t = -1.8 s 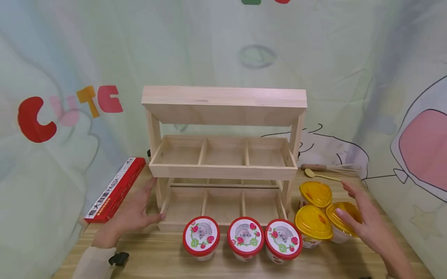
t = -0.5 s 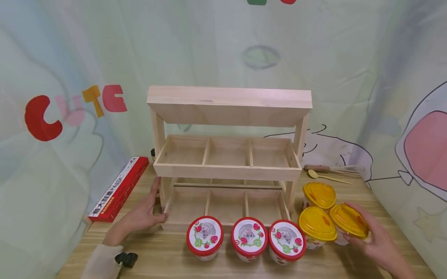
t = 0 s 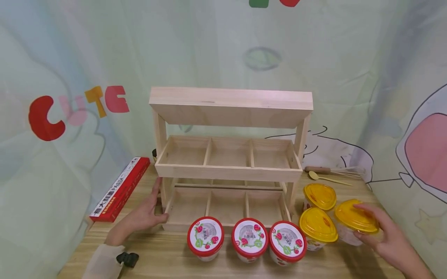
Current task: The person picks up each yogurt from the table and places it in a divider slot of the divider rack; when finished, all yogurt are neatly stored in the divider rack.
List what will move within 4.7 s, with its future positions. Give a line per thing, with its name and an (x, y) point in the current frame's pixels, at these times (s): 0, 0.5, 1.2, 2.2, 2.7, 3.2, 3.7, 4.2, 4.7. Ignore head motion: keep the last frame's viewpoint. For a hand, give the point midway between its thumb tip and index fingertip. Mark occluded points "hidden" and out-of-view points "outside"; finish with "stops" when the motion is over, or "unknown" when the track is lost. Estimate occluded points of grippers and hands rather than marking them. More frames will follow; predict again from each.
yellow-lidded yogurt cup: (355, 221) (363, 210) (335, 200) (294, 201) (272, 200) (254, 197) (231, 197) (219, 195) (209, 196)
right hand: (342, 217) (351, 207) (326, 200) (284, 205) (265, 203) (246, 199) (225, 200) (214, 198) (203, 200)

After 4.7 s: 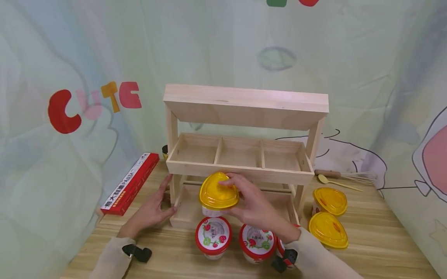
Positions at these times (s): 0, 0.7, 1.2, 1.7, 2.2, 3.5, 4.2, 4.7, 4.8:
yellow-lidded yogurt cup: (219, 195) (209, 193) (200, 194) (194, 200) (193, 198) (192, 202) stops
right hand: (213, 199) (204, 196) (196, 197) (191, 204) (189, 200) (191, 201) (218, 206) (241, 207) (245, 207)

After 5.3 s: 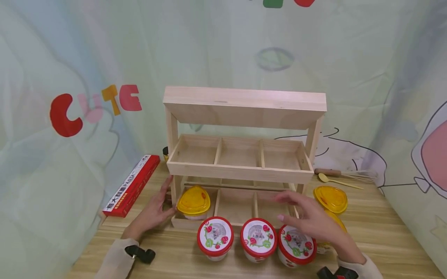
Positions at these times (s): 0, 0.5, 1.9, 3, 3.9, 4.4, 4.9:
yellow-lidded yogurt cup: (330, 200) (330, 200) (336, 204) (337, 205) (342, 198) (346, 189) (343, 186)
right hand: (265, 207) (287, 200) (318, 188) (325, 196) (335, 186) (339, 179) (336, 176)

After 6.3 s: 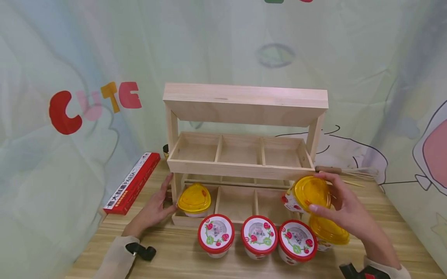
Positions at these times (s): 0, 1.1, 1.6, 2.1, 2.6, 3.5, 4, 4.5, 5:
yellow-lidded yogurt cup: (308, 195) (282, 200) (274, 199) (266, 201) (258, 202) (242, 203) stops
right hand: (301, 188) (275, 194) (265, 194) (257, 197) (248, 197) (229, 198) (226, 198) (225, 197) (243, 195)

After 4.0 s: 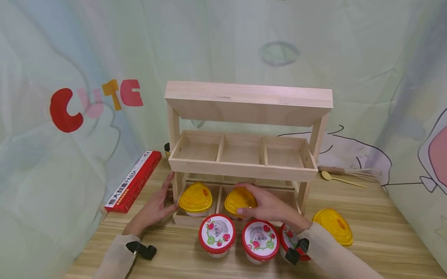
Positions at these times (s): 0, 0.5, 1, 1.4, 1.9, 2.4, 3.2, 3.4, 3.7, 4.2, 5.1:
yellow-lidded yogurt cup: (333, 228) (333, 228) (333, 228) (333, 228) (333, 228) (333, 228) (333, 229) (334, 229) (337, 227) (338, 211) (312, 202)
right hand: (227, 197) (226, 196) (245, 195) (266, 202) (295, 209) (312, 216) (320, 222) (321, 222) (325, 219) (326, 206) (303, 199)

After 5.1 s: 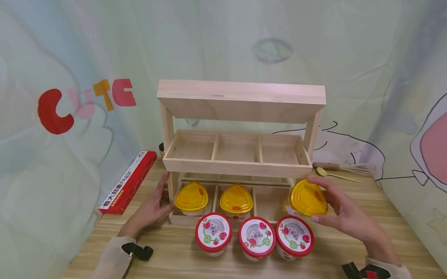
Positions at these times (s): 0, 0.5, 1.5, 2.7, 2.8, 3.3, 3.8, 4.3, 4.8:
yellow-lidded yogurt cup: (307, 199) (296, 204) (278, 204) stops
right hand: (298, 196) (287, 200) (269, 200) (286, 213) (286, 215) (288, 226) (286, 235) (285, 236) (290, 236)

